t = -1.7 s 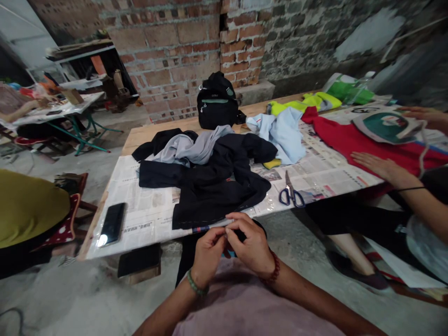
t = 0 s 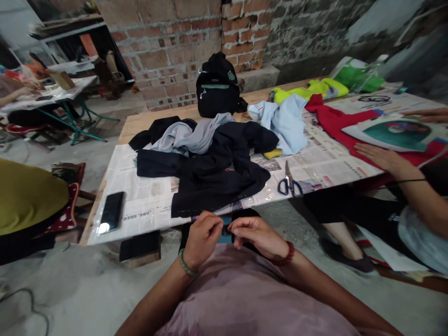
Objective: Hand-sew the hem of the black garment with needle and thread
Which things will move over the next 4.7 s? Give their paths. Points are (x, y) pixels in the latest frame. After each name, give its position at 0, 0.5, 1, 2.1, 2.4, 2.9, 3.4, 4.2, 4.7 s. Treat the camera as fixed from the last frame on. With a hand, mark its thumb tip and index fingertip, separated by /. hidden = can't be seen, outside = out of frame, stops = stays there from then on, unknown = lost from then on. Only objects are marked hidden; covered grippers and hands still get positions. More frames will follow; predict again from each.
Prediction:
right hand: (234, 231)/(231, 231) (243, 232)/(237, 231) (240, 217)/(238, 217) (237, 226)/(235, 228) (237, 227)/(235, 231) (234, 230)/(233, 233) (229, 232)/(230, 235) (225, 234)/(223, 228) (227, 228)/(227, 231)

